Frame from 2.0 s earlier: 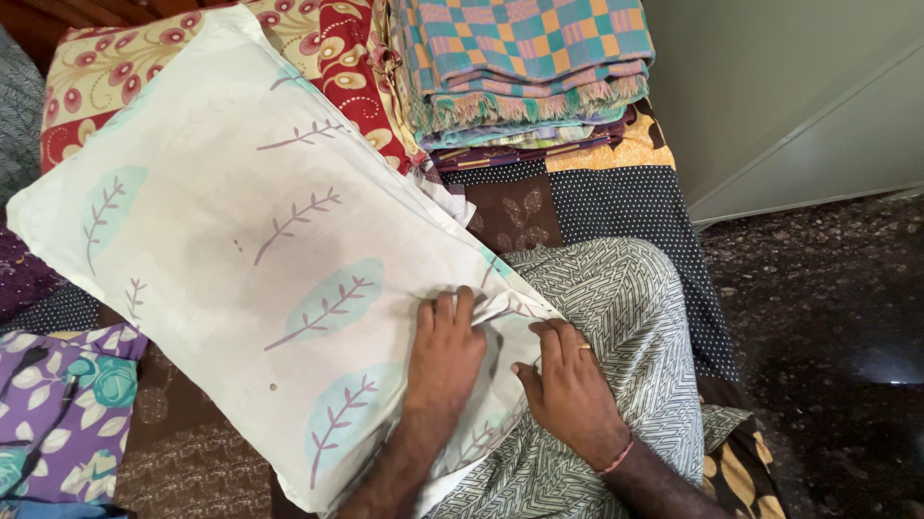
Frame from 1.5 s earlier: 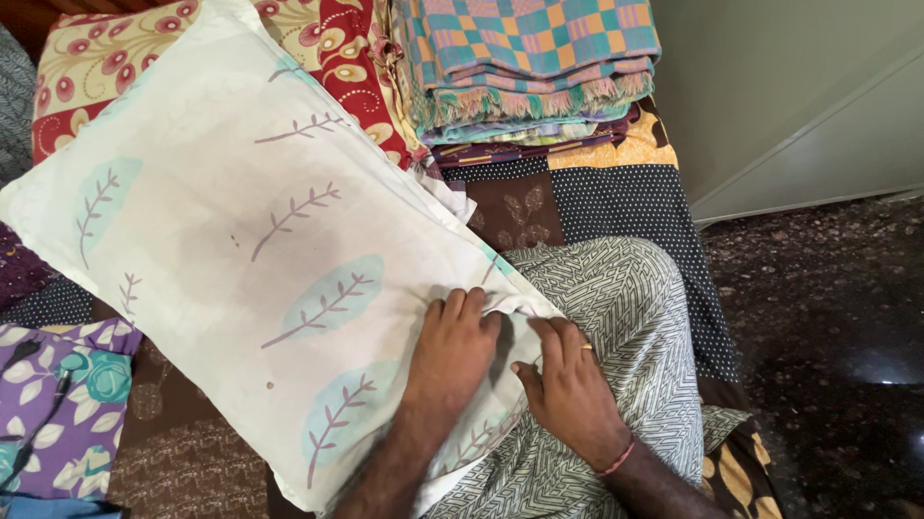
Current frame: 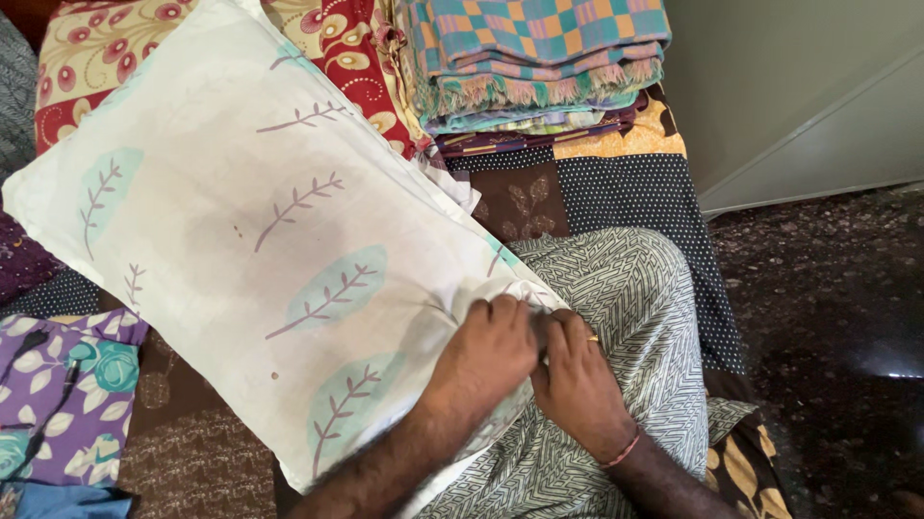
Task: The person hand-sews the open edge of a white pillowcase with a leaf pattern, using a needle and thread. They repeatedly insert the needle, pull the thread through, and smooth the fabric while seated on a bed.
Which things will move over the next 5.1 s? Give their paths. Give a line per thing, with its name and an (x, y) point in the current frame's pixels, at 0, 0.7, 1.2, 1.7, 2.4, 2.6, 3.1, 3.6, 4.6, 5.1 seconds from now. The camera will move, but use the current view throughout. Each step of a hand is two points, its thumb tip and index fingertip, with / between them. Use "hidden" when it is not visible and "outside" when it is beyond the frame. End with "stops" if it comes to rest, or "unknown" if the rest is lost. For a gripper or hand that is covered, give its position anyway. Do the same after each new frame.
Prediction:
left hand: (505, 347)/(503, 325) (516, 344)/(504, 329) (480, 300)/(484, 277) (506, 300)/(505, 285) (497, 334)/(499, 307) (498, 330)/(498, 303) (501, 312)/(501, 303) (511, 327)/(510, 310) (528, 375)/(541, 340) (590, 455)/(581, 430)
right hand: (540, 362)/(549, 315) (542, 368)/(545, 316) (525, 360)/(546, 315) (523, 356)/(555, 306) (524, 362)/(536, 321) (524, 360)/(537, 319) (526, 359)/(542, 319) (526, 362)/(540, 323) (538, 362)/(550, 327) (523, 353)/(553, 317)

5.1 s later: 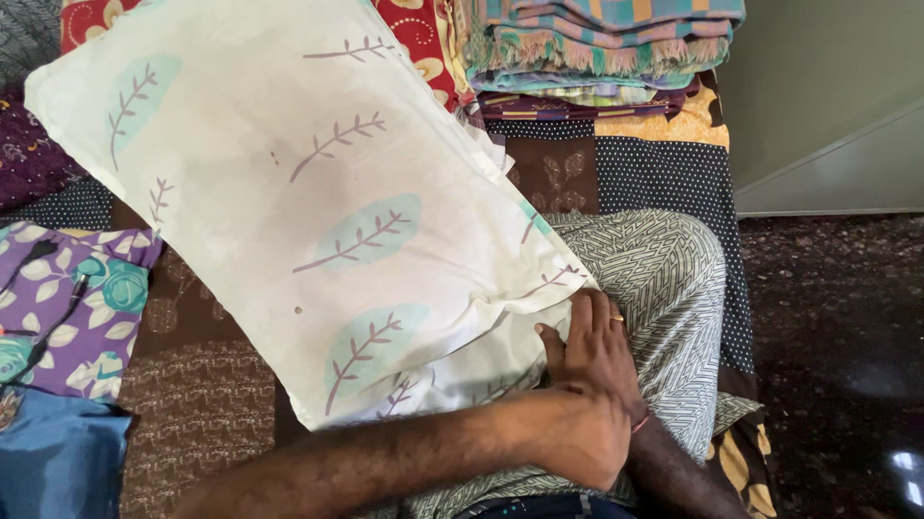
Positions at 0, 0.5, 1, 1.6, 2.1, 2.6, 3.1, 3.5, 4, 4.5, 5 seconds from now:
pillow in white leaf-print pillowcase: (315, 185) (314, 190) (316, 188) (322, 183) (323, 190) (331, 186) (326, 195) (326, 193) (329, 188) (321, 200) (276, 218)
left hand: (600, 433)/(595, 408) (510, 341)/(509, 318) (534, 291)/(541, 265) (563, 365)/(566, 343) (510, 343)/(471, 314) (226, 352)/(206, 342) (226, 301)/(245, 296) (200, 259)/(242, 232) (220, 246)/(242, 222) (219, 291)/(272, 258) (167, 312)/(211, 279)
right hand: (543, 328)/(576, 296) (550, 339)/(566, 303) (547, 337)/(571, 299) (550, 347)/(559, 315) (547, 332)/(574, 297) (551, 340)/(568, 298) (551, 344)/(572, 303) (552, 343)/(572, 300) (550, 349)/(571, 304) (549, 356)/(568, 300) (551, 373)/(547, 321)

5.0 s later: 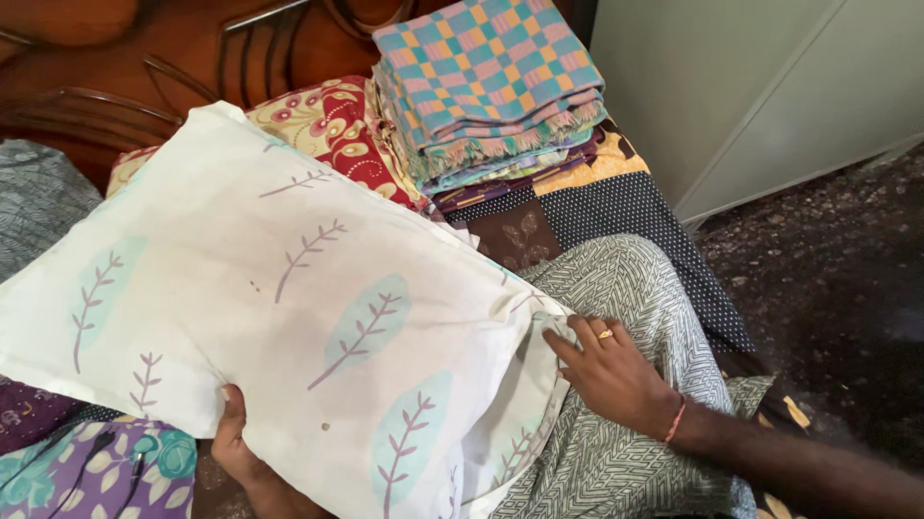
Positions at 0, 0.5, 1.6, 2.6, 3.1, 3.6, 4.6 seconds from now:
pillow in white leaf-print pillowcase: (300, 293) (314, 290) (211, 273) (300, 246) (331, 261) (327, 256) (335, 248)
left hand: (227, 390)/(259, 359) (235, 380)/(266, 352) (116, 394)/(135, 362) (177, 315)/(179, 306) (264, 334)/(219, 335) (513, 339)/(507, 316) (509, 288)/(504, 276)
right hand: (564, 375)/(547, 328) (563, 376)/(549, 327) (510, 380)/(527, 314) (509, 304)/(514, 258) (527, 333)/(525, 309) (572, 296)/(566, 278) (560, 328)/(553, 315)

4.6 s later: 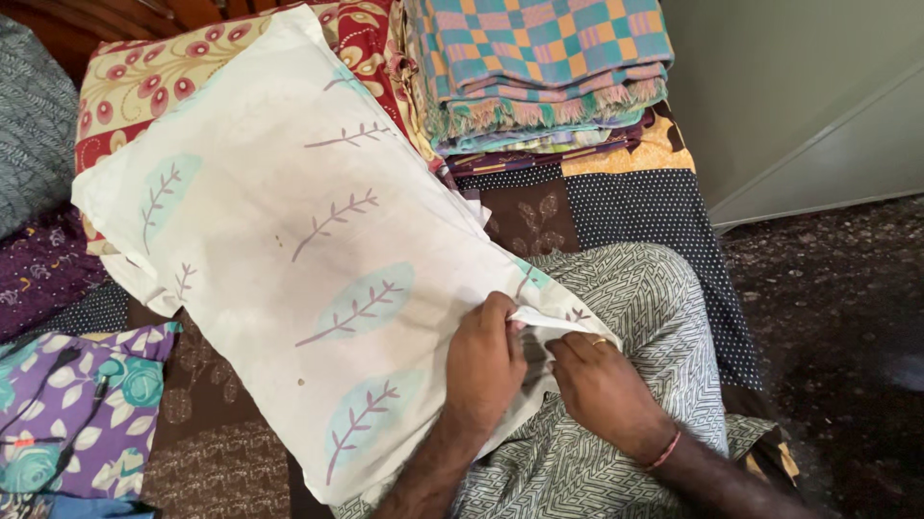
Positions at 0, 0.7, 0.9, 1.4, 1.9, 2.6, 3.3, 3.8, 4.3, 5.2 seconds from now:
pillow in white leaf-print pillowcase: (316, 259) (324, 259) (323, 258) (332, 258) (331, 257) (328, 258) (338, 261) (335, 259) stops
left hand: (513, 328)/(508, 314) (498, 336)/(500, 310) (504, 328)/(504, 303) (512, 313)/(512, 296) (506, 319)/(508, 296) (526, 362)/(530, 315) (452, 436)/(409, 417) (401, 479)/(396, 430) (387, 482)/(374, 458) (530, 350)/(523, 329)
right hand: (562, 369)/(554, 353) (551, 363)/(558, 340) (553, 366)/(550, 333) (547, 367)/(544, 336) (549, 372)/(551, 335) (557, 373)/(561, 329) (552, 370)/(563, 327) (552, 364)/(569, 328) (557, 364)/(571, 333) (557, 372)/(559, 331)

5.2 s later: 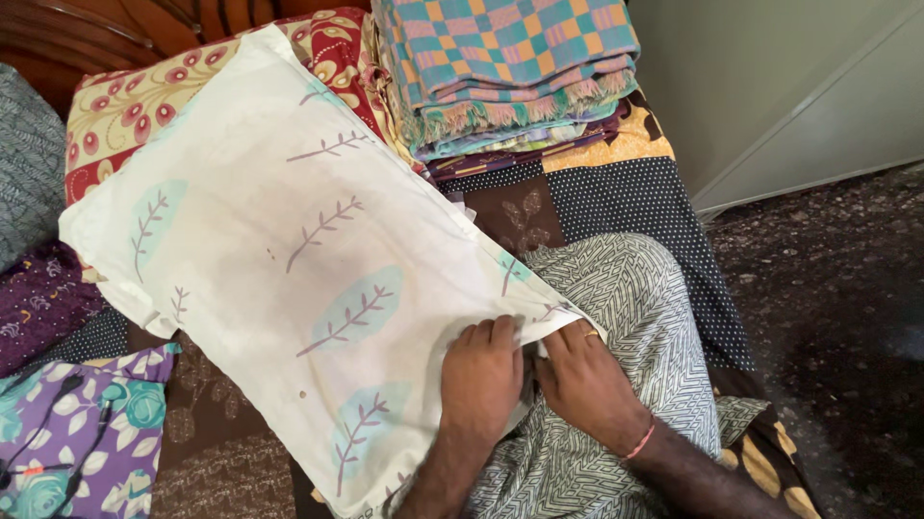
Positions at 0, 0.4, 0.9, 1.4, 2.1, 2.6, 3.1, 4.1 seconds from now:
left hand: (517, 345)/(509, 324) (507, 350)/(508, 315) (531, 365)/(532, 329) (558, 394)/(578, 353) (506, 368)/(512, 330) (503, 353)/(510, 304) (501, 345)/(502, 321) (512, 344)/(515, 316)
right hand: (545, 365)/(545, 324) (554, 366)/(554, 327) (560, 367)/(563, 325) (553, 373)/(548, 344) (544, 354)/(560, 310) (540, 361)/(542, 326) (538, 356)/(546, 321) (540, 354)/(551, 314)

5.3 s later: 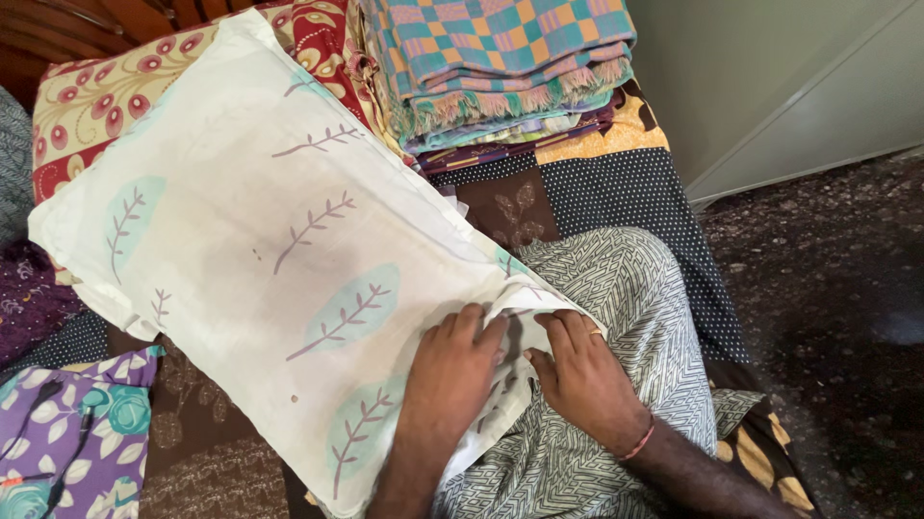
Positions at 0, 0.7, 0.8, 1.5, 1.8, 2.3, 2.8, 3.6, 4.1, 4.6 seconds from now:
left hand: (499, 352)/(499, 318) (437, 432)/(413, 408) (490, 475)/(463, 468) (545, 490)/(519, 474) (486, 433)/(466, 431) (453, 456)/(356, 431) (432, 457)/(360, 428) (373, 498)/(306, 470) (205, 352)/(203, 352) (219, 308)/(213, 288)
right hand: (533, 356)/(544, 317) (532, 365)/(530, 325) (531, 364)/(530, 325) (530, 360)/(541, 318) (528, 361)/(550, 312) (528, 367)/(529, 327) (528, 367)/(532, 323) (533, 356)/(551, 319) (531, 377)/(558, 344) (533, 392)/(556, 352)

